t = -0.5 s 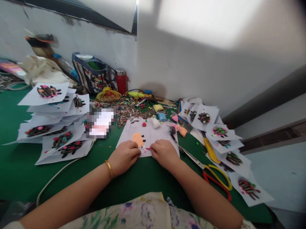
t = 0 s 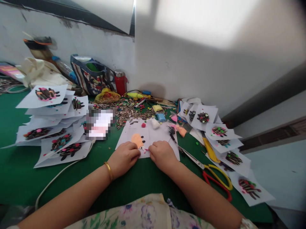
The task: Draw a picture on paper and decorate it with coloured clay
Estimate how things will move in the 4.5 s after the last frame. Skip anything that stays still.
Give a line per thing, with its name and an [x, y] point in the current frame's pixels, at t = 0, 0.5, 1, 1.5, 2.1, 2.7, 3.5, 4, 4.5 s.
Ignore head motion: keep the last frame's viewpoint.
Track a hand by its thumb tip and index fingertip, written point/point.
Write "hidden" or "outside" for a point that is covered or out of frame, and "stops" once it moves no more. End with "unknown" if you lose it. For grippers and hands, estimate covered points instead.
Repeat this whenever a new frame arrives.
white paper with orange clay hedgehog: [139, 141] [139, 141] [139, 141] [138, 141] [139, 139] [148, 143] [152, 130] [153, 130] [147, 139]
small pink clay tool: [147, 150] [148, 150] [163, 135] [161, 135] hidden hidden hidden hidden hidden
left hand: [138, 154]/[139, 157] [138, 154]/[139, 157] [140, 157]/[138, 157] [141, 158]/[139, 157] [128, 152]/[130, 151] [130, 151]/[136, 149] [147, 158]/[155, 156] [136, 138]/[134, 139] [127, 127]/[129, 123]
right hand: [151, 151]/[152, 153] [151, 151]/[153, 153] [168, 140]/[164, 136] [159, 145]/[156, 144] [153, 149]/[151, 143] [159, 139]/[156, 132] [161, 139]/[161, 127] [162, 140]/[161, 127] [160, 142]/[157, 129]

